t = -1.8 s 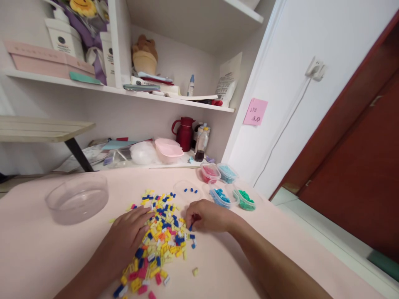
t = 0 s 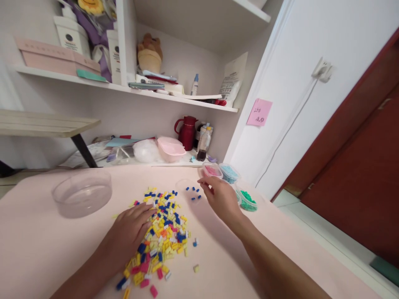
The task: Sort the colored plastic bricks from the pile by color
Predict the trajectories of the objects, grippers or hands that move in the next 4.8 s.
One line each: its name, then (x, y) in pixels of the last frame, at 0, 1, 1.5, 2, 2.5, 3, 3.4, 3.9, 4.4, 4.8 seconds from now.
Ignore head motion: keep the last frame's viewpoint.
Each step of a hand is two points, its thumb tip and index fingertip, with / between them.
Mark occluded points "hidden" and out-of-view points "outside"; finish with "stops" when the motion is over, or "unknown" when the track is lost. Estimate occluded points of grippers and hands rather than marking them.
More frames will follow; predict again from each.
right hand: (204, 186)/(198, 183) (182, 214)/(178, 217) (184, 236)/(178, 228) (186, 234)/(179, 236) (191, 241)/(183, 238) (181, 231)/(180, 230) (189, 196)/(189, 199) (192, 192)/(187, 193) (186, 204)/(180, 207) (182, 212)/(177, 206)

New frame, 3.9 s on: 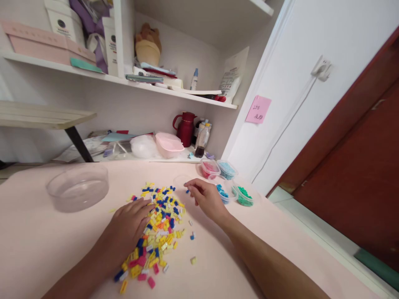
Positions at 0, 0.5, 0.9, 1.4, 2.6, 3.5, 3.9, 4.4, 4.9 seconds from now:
dark blue brick: hidden hidden (176, 210) (176, 210) (176, 212) (187, 190) hidden hidden hidden
dark blue brick: hidden hidden hidden hidden (173, 226) (173, 226) (173, 226) (174, 228) (176, 202)
right hand: (190, 187)/(185, 188) (184, 199)/(177, 201) (180, 207)/(175, 201) (180, 208)/(175, 205) (181, 209)/(176, 209) (193, 190)/(189, 188) (195, 182)/(190, 181) (176, 232)/(168, 227) (176, 204)/(178, 201)

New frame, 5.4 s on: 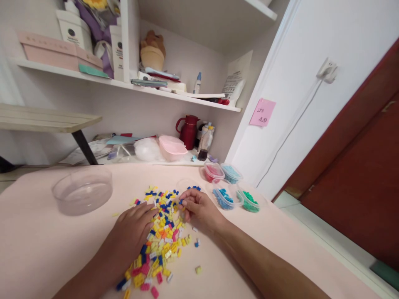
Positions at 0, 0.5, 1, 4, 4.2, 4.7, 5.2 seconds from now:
right hand: (181, 200)/(181, 200) (184, 200)/(184, 198) (200, 190)/(198, 183) (206, 185)/(199, 181) (203, 196)/(198, 183) (192, 201)/(186, 204) (196, 214)/(191, 212)

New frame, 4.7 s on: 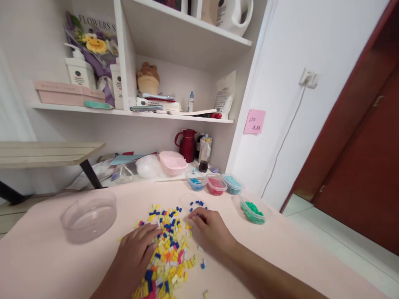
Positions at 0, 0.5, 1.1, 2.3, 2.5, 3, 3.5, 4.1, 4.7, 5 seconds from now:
dark blue brick: hidden hidden hidden hidden hidden (182, 249) (180, 249) (199, 210) hidden hidden
left hand: (154, 243)/(163, 232) (155, 239)/(162, 235) (162, 260)/(178, 254) (159, 253)/(173, 247) (160, 252)/(172, 246) (161, 249)/(169, 242) (161, 248)/(170, 242) (160, 248)/(169, 241) (158, 244)/(168, 237) (158, 244)/(168, 238)
right hand: (196, 219)/(190, 223) (201, 233)/(196, 231) (188, 246)/(182, 252) (186, 251)/(184, 255) (184, 248)/(183, 254) (190, 235)/(189, 240) (182, 250)/(178, 247) (202, 209)/(202, 209) (193, 249)/(185, 252) outside

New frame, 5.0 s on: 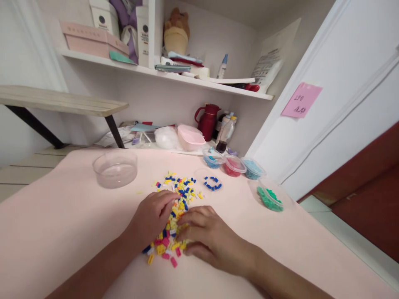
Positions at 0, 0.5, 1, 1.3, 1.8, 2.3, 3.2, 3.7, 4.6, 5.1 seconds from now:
dark blue brick: hidden hidden (186, 222) (186, 222) (184, 229) (219, 181) hidden hidden hidden hidden
left hand: (172, 201)/(181, 198) (172, 202)/(181, 199) (173, 202)/(182, 200) (173, 203)/(183, 200) (173, 203)/(183, 201) (174, 203)/(181, 199) (161, 199)/(175, 199) (163, 200)/(176, 202) (164, 201)/(177, 203) (168, 198)/(176, 201)
right hand: (186, 251)/(179, 244) (200, 230)/(184, 221) (199, 227)/(188, 220) (191, 228)/(187, 224) (189, 231)/(180, 226) (220, 183)/(217, 180) (179, 247)/(166, 235) (191, 226)/(179, 222) (186, 224)/(185, 227) (219, 176)/(218, 174)

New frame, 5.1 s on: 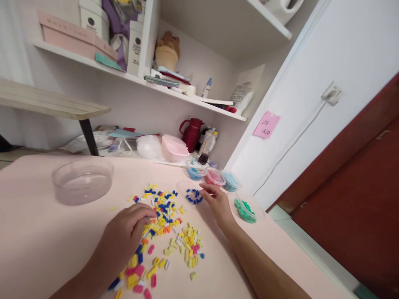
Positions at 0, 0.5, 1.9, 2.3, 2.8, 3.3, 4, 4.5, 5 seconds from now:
dark blue brick: hidden hidden (167, 245) (168, 248) (199, 200) hidden hidden hidden hidden
dark blue brick: hidden hidden (163, 264) (163, 264) (163, 264) (163, 264) (163, 264) (163, 264) (171, 250)
left hand: (146, 216)/(155, 219) (133, 214)/(148, 216) (131, 213)/(143, 210) (132, 214)/(143, 210) (133, 212)/(142, 210) (133, 213)/(143, 211) (124, 211)/(134, 208) stops
right hand: (201, 190)/(200, 188) (186, 225)/(175, 219) (176, 240)/(165, 241) (174, 244)/(166, 247) (200, 198)/(198, 198) (195, 213)/(187, 212) outside (180, 237)/(170, 235) (169, 259)/(160, 265)

